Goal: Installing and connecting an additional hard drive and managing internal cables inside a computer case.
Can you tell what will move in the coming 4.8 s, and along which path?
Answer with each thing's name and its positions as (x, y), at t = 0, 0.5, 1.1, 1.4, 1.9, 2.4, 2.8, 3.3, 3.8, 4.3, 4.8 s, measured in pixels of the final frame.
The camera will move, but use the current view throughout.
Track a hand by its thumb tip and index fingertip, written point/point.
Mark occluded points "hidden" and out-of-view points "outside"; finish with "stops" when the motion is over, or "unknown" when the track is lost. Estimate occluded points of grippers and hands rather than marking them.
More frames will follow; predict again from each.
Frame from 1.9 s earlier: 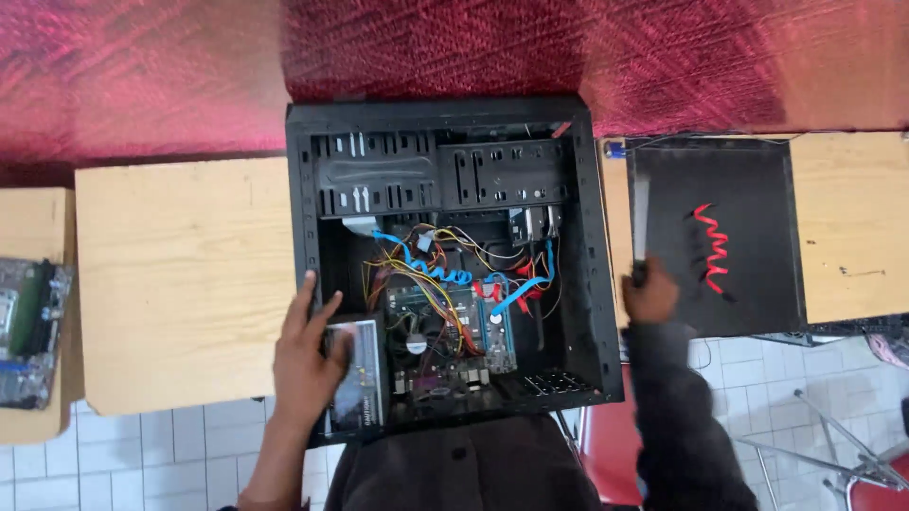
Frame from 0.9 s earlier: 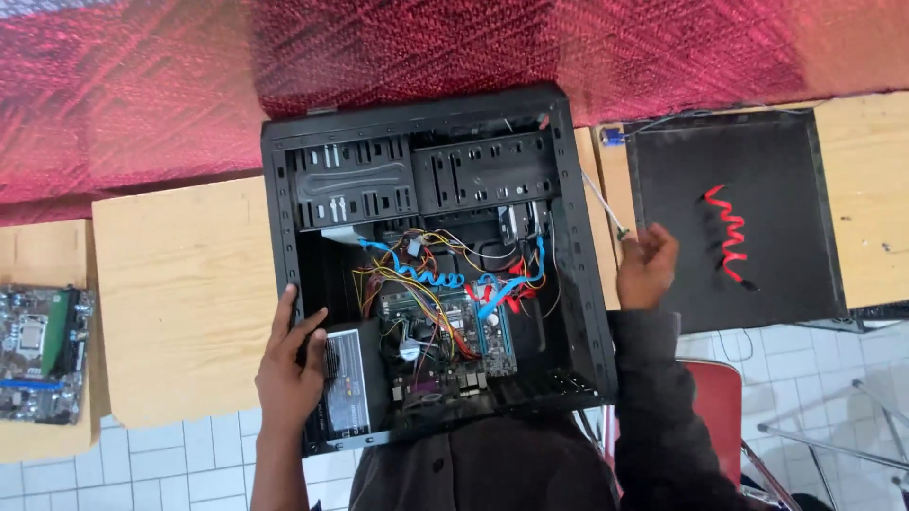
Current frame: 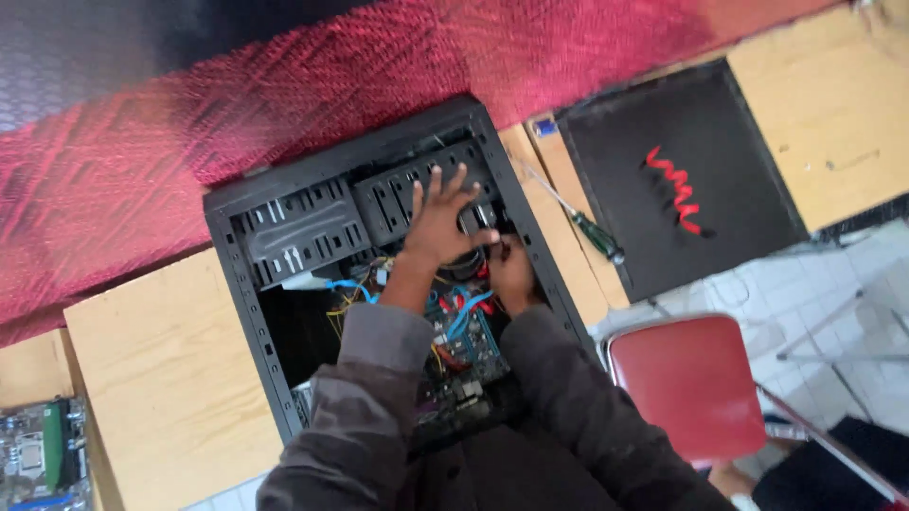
short blue SATA cable: (477, 299) (482, 313) (476, 330) (478, 287) (472, 272) stops
multicolored drive power cable: (493, 261) (493, 261) (493, 261) (493, 261) (484, 264) (482, 261) (484, 291) (489, 264) (489, 278) (484, 265) (493, 286)
right hand: (494, 241)/(492, 240) (496, 239)/(494, 244) (512, 315)/(517, 321) (505, 293)/(506, 283) (483, 257)/(489, 256) (481, 253)/(487, 257) (482, 288)/(491, 294) (488, 248)/(494, 246) (482, 253)/(499, 243) (474, 261)/(485, 259) (488, 270)/(495, 276)

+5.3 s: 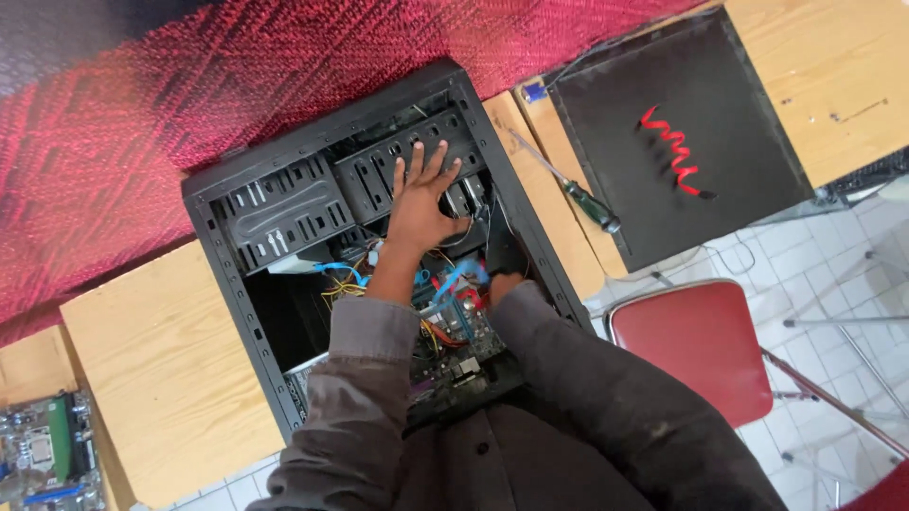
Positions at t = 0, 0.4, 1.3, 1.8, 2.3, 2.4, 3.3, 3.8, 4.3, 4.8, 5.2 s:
screwdriver with green and black handle: (568, 185) (568, 185) (577, 185) (558, 84) (538, 67) (500, 98) (480, 97) (472, 97) (476, 94) (488, 110) (492, 117)
left hand: (471, 226)/(461, 164) (471, 223)/(456, 168) (639, 325)/(721, 268) (682, 384)/(718, 368) (432, 175)/(478, 156) (404, 129)/(459, 118) (571, 92)/(614, 71) (467, 85)/(501, 56) (304, 148)/(260, 98) (241, 255)/(228, 269) (344, 253)/(340, 222)
right hand: (495, 293)/(500, 300) (622, 150)/(581, 162) (575, 184)/(583, 174) (580, 87)/(585, 61) (623, 0)/outside (563, 40)/outside (507, 107)/(500, 74) (451, 112)/(456, 71) (465, 80)/(496, 29) (499, 69)/(523, 58) (513, 92)/(535, 73)

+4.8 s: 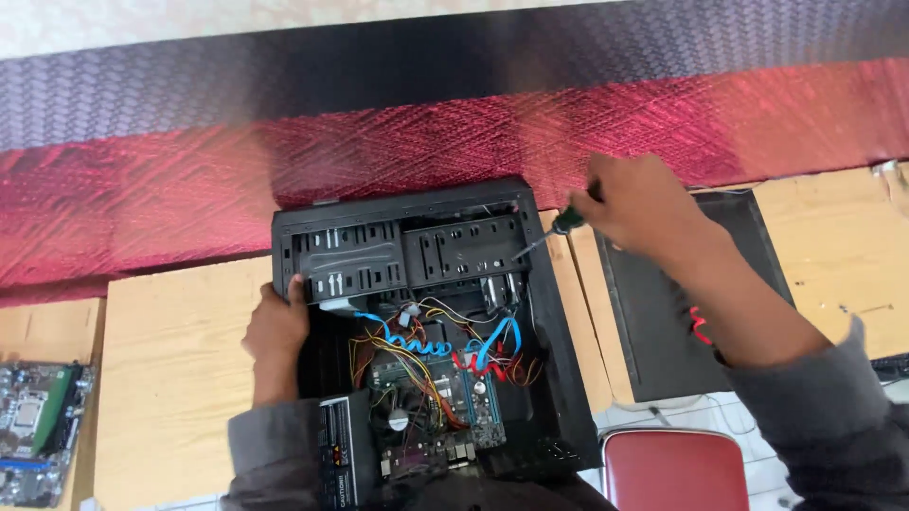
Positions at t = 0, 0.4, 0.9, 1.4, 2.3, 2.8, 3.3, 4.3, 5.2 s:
screwdriver with green and black handle: (564, 223) (568, 230) (552, 247) (566, 226) (545, 214) (535, 228) (554, 213) (558, 214) (542, 228)
left hand: (298, 276)/(278, 285) (394, 300)/(400, 273) (394, 296)/(402, 274) (391, 298)/(401, 275) (393, 296)/(401, 278) (393, 296)/(402, 280) (393, 293)/(403, 282) (399, 297)/(408, 271) (402, 310)/(408, 275)
right hand: (577, 194)/(596, 190) (585, 215)/(605, 204) (577, 261)/(574, 237) (575, 222)/(620, 229) (557, 214)/(574, 200) (552, 227)/(527, 192) (566, 189)/(587, 186) (577, 198)/(555, 186) (546, 203)/(549, 172)

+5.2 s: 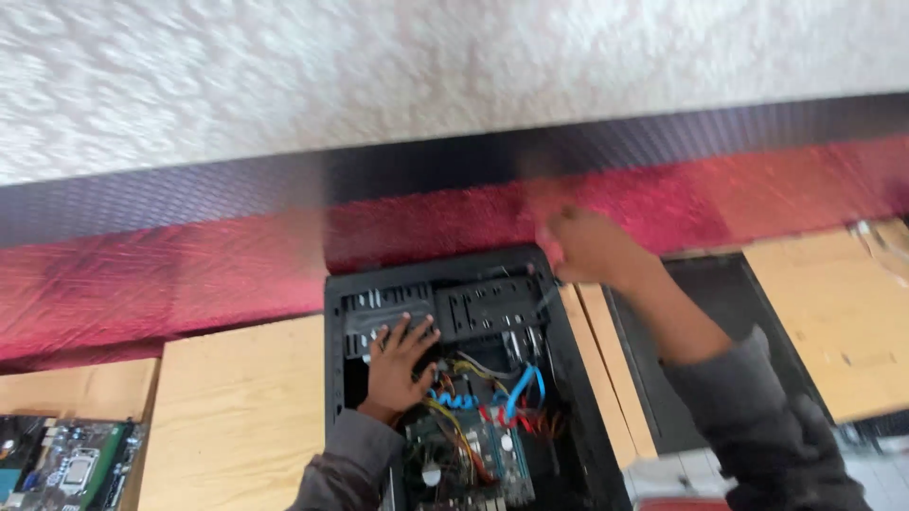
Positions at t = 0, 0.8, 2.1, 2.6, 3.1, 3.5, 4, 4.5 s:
right hand: (557, 268)/(557, 243) (571, 270)/(571, 265) (581, 276)/(577, 256) (573, 278)/(579, 259) (581, 282)/(588, 266) (585, 281)/(588, 262) (578, 281)/(589, 269) (582, 295)/(603, 288)

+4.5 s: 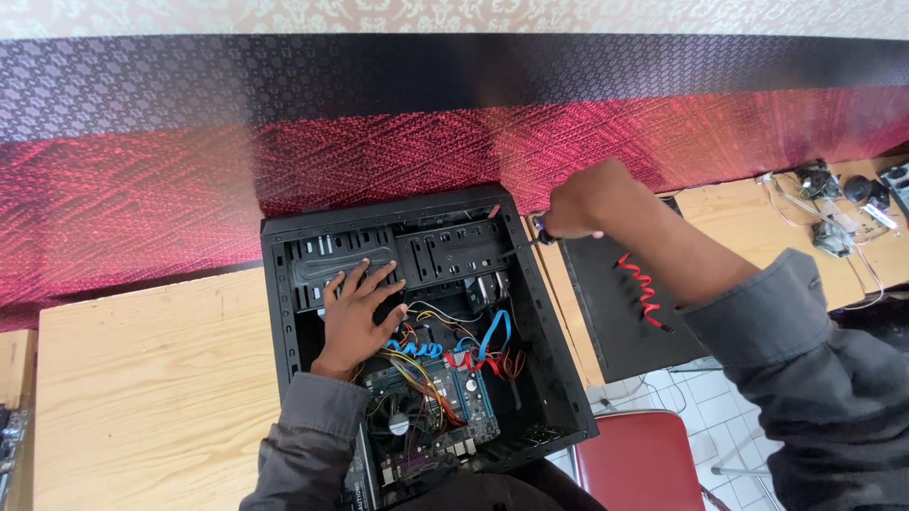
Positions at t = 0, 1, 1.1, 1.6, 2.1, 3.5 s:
screwdriver with green and black handle: (544, 237) (544, 228) (549, 228) (565, 233) (563, 250) (483, 400)
right hand: (564, 229)/(581, 223) (559, 221)/(576, 208) (562, 213)/(579, 206) (604, 238)/(611, 238) (589, 262)/(599, 233) (511, 419)/(503, 406)

